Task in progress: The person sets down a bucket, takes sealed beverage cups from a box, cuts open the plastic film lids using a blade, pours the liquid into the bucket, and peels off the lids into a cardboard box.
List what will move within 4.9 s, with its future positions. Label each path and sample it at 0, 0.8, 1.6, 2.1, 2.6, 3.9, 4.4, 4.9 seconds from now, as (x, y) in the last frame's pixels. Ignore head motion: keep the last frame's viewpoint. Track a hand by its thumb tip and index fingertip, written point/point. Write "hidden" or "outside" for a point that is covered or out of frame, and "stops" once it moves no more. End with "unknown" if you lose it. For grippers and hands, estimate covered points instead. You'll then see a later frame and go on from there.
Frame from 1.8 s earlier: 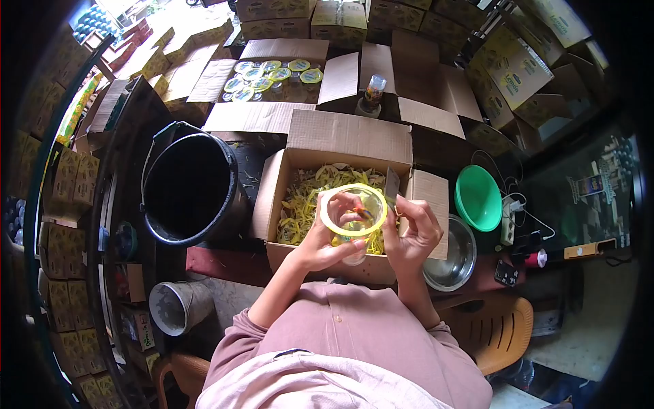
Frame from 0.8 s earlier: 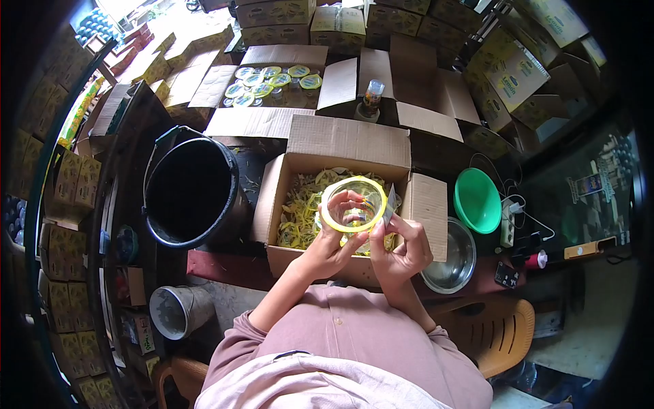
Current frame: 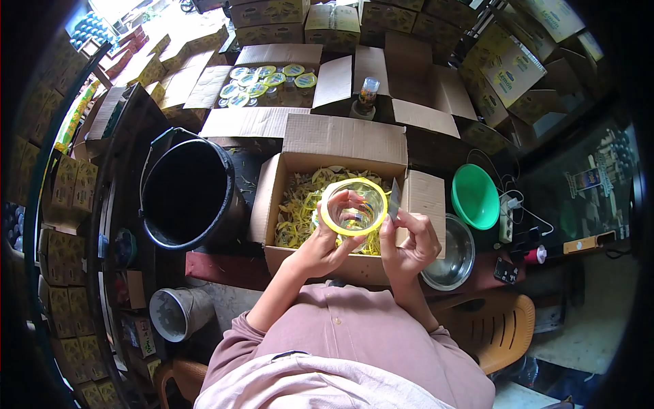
clear plastic cup with yellow rim: (354, 211) (354, 221) (342, 222) (349, 218) (348, 215) (349, 218) (351, 215) (349, 211)
metal cutter blade: (394, 200) (385, 197) (383, 203) (382, 210) (382, 210) (382, 198) (389, 215) (384, 210)
left hand: (362, 239)/(346, 189) (354, 251)/(354, 205) (354, 249)/(348, 198) (359, 243)/(347, 191) (360, 239)/(344, 191) (354, 242)/(341, 194) (362, 239)/(344, 190) (361, 235)/(333, 191)
right hand: (387, 219)/(395, 211) (384, 218)/(390, 205) (378, 221)/(385, 211) (376, 227)/(385, 217) (375, 229)/(384, 219) (377, 218)/(383, 206) (380, 230)/(389, 222) (375, 226)/(383, 220)

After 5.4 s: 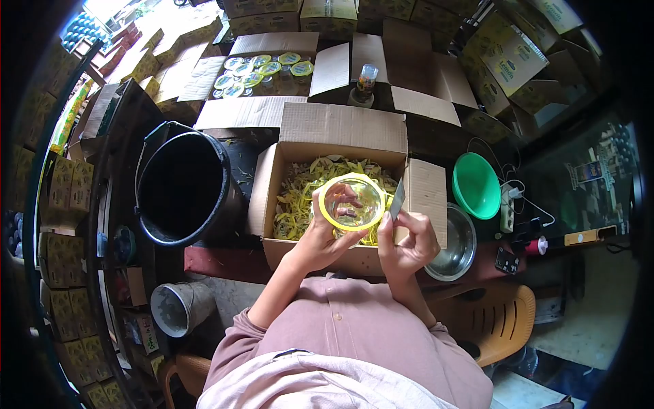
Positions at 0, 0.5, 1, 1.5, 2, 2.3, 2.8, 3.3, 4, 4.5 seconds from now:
clear plastic cup with yellow rim: (353, 206) (353, 209) (357, 215) (354, 216) (352, 212) (353, 215) (357, 225) (357, 227) (359, 233) (351, 226)
metal cutter blade: (398, 201) (392, 208) (395, 208) (404, 208) (390, 213) (392, 211) (395, 207) (394, 214) (388, 206) (386, 212)
left hand: (365, 234)/(342, 188) (363, 236)/(342, 184) (357, 241)/(344, 190) (361, 237)/(352, 185) (363, 240)/(347, 188) (361, 243)/(346, 193) (360, 253)/(354, 201) (359, 255)/(355, 204) (360, 264)/(361, 210) (362, 257)/(357, 204)
right hand: (386, 217)/(395, 213) (383, 223)/(392, 216) (387, 223)/(395, 216) (392, 226)/(402, 223) (381, 229)/(390, 222) (382, 228)/(390, 220) (388, 225)/(396, 220) (389, 231)/(396, 227) (386, 225)/(392, 219) (383, 227)/(389, 224)

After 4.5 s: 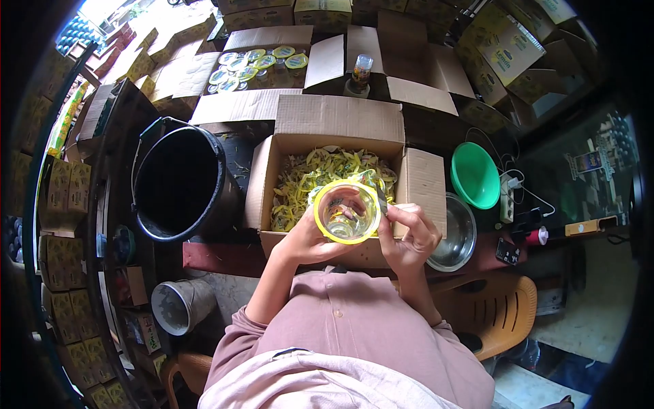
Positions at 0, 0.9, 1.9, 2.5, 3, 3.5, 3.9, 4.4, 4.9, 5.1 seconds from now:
metal cutter blade: (382, 198) (380, 191) (389, 201) (392, 195) (388, 206) (391, 204) (396, 201) (388, 206) (382, 205) (384, 200)
left hand: (360, 246)/(353, 192) (362, 247)/(341, 181) (358, 234)/(346, 185) (355, 241)/(357, 196) (354, 238)/(349, 188) stops

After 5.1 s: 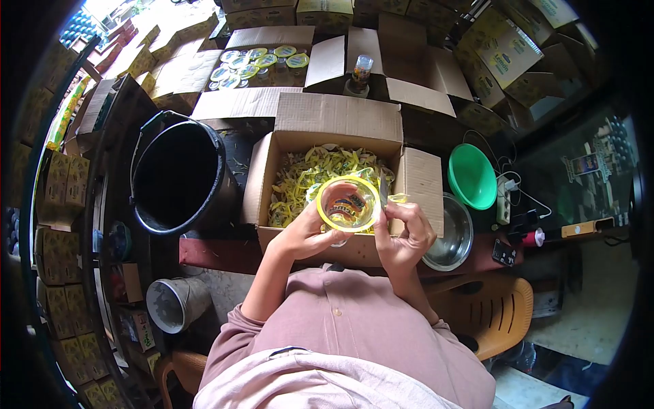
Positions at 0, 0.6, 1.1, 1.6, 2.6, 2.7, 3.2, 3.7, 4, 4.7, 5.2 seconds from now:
clear plastic cup with yellow rim: (346, 209) (352, 214) (343, 202) (353, 212) (331, 201) (331, 200) (338, 193) (343, 196) (352, 200) (336, 193) (326, 195)
metal cutter blade: (383, 192) (386, 189) (383, 192) (383, 191) (382, 185) (389, 183) (376, 186) (378, 182) (389, 173) (392, 190) (406, 230)
left hand: (352, 233)/(350, 185) (354, 238)/(358, 194) (359, 226)/(343, 178) (361, 241)/(352, 188) (328, 212)/(333, 170) (331, 211)/(331, 170) (353, 218)/(337, 167) (355, 220)/(343, 172) (362, 224)/(353, 175) (345, 213)/(335, 166) (342, 214)/(319, 167)
right hand: (379, 211)/(385, 208) (382, 209)/(388, 206) (378, 210)/(385, 209) (382, 210)/(387, 205) (387, 201)/(395, 177) (391, 200)/(403, 176) (371, 204)/(380, 190) (377, 201)/(382, 185) (383, 196)/(392, 178) (394, 204)/(399, 184) (402, 233)/(415, 219)

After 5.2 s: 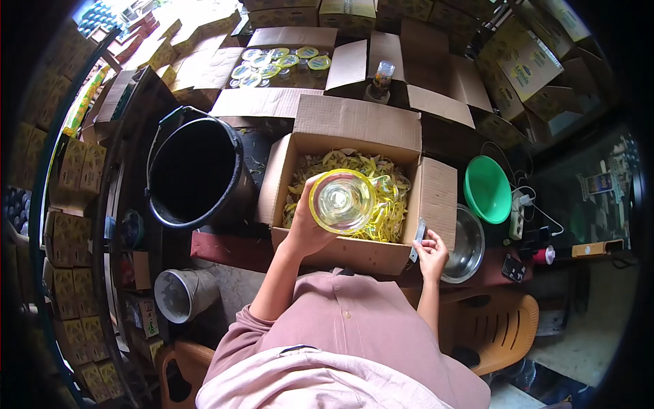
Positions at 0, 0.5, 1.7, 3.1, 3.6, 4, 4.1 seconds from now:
clear plastic cup with yellow rim: (341, 202) (209, 173) (195, 142) (390, 81) (382, 78) stops
left hand: (355, 222)/(336, 175) (178, 181)/(200, 155) (161, 189)/(162, 189) (141, 188)/(138, 192) (63, 139)/(85, 146) (77, 104)/(95, 115) (72, 112)/(100, 116)
right hand: (414, 242)/(428, 230) (414, 228)/(432, 215) (196, 154)/(204, 120) (374, 87)/(390, 84) (328, 64)/(335, 53) (306, 74)/(323, 53) (310, 73)/(325, 52)

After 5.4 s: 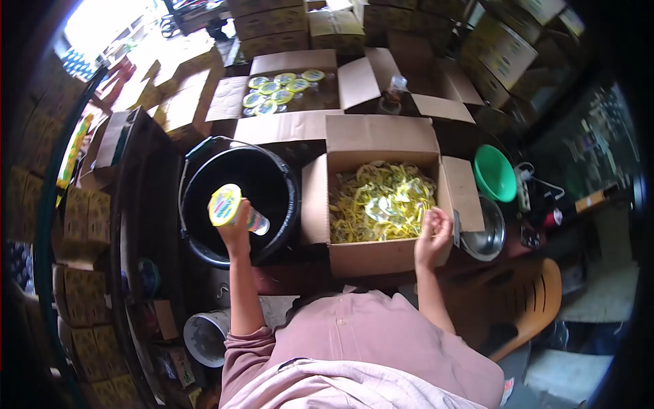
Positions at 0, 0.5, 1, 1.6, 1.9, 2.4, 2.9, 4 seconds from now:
metal cutter blade: (457, 228) (460, 230) (329, 175) (238, 198) (238, 198) (239, 198) (251, 209) (246, 195)
sealed cup with yellow Lemon lid: (234, 210) (240, 204) (245, 200) (237, 199) (239, 199) (240, 199) (241, 199) (248, 203)
left hand: (245, 202)/(227, 194) (255, 205)/(234, 193) (263, 204)/(234, 190) (255, 200)/(224, 191) (257, 200)/(226, 190) (257, 201)/(226, 189) (259, 203)/(227, 189) (265, 211)/(242, 190)
right hand: (427, 213)/(432, 212) (461, 235)/(467, 235) (341, 192)/(339, 174) (258, 212)/(244, 199) (257, 213)/(244, 199) (257, 213)/(245, 199) (276, 227)/(262, 213) (269, 184)/(249, 193)

